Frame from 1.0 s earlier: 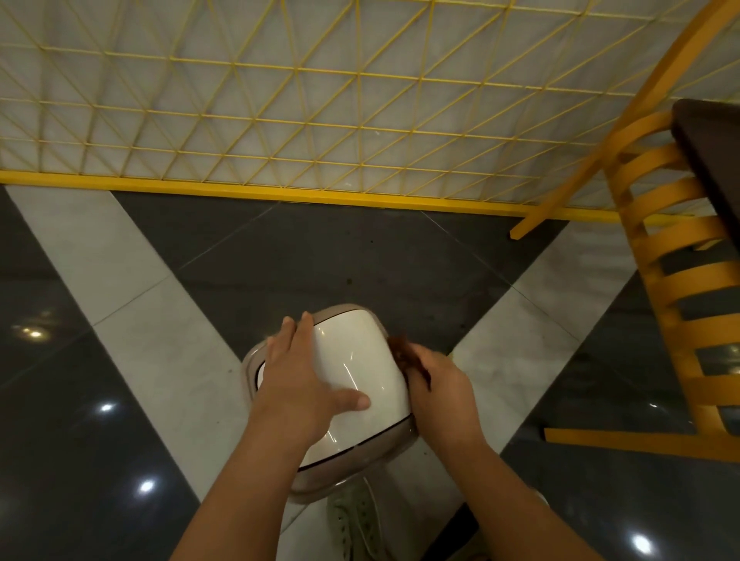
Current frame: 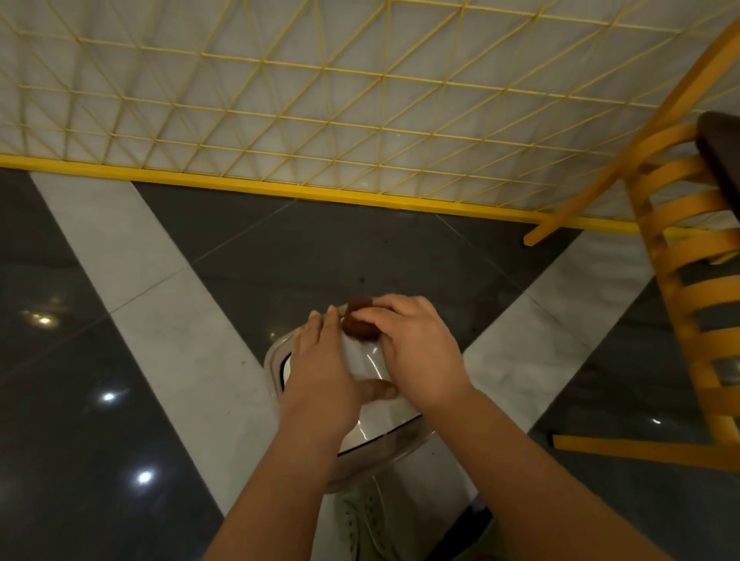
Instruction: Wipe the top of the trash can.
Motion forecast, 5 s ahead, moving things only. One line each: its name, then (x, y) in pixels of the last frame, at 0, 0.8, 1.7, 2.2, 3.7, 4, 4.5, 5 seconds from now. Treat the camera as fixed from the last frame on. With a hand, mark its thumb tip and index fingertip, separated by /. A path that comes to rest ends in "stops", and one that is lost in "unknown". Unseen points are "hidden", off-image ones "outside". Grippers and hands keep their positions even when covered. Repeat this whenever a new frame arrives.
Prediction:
small trash can with white lid: (350, 391) (362, 386) (384, 382) (399, 376) (401, 374) (410, 371) (415, 368) (422, 329)
brown rag: (361, 320) (451, 395) (470, 375) (447, 331) (401, 462) (499, 413) (498, 391) (501, 351)
left hand: (399, 381)/(331, 297) (396, 383)/(325, 299) (414, 351)/(329, 317) (388, 359)/(355, 299) (350, 337)/(358, 296) (355, 337)/(359, 299) (360, 329)/(360, 287) (368, 300)/(354, 269)
right hand: (381, 337)/(358, 315) (447, 377)/(427, 362) (469, 370)/(466, 348) (460, 352)/(446, 324) (413, 505)/(385, 468) (511, 433)/(490, 403) (500, 382)/(489, 356) (503, 344)/(492, 318)

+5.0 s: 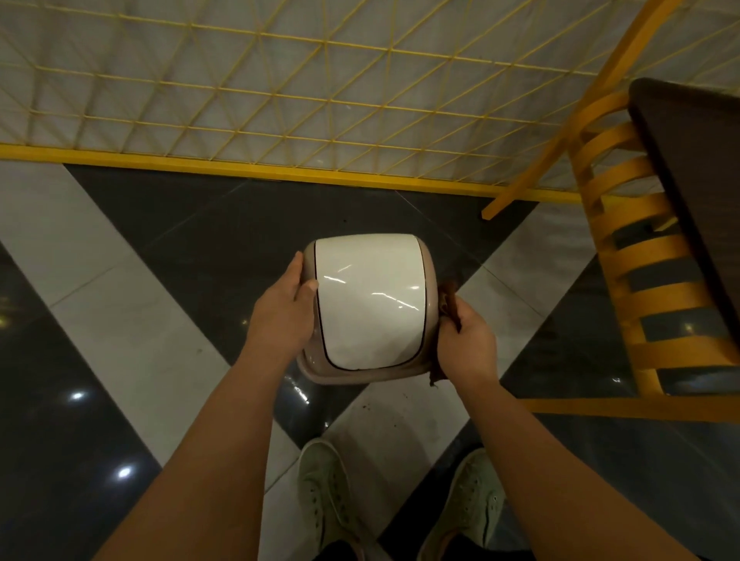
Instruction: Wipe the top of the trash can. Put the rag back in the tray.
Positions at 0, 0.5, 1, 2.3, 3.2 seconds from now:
small trash can with white lid: (369, 304) (374, 305) (374, 304) (355, 295) (355, 295)
brown rag: (446, 322) (449, 331) (450, 333) (459, 326) (702, 205)
left hand: (308, 277)/(295, 247) (316, 274)/(300, 243) (313, 280)/(296, 253) (435, 286)/(441, 285) (665, 207)/(608, 132)
right hand: (448, 314)/(438, 289) (451, 326)/(447, 298) (453, 323)/(452, 296) (499, 289)/(482, 258) outside

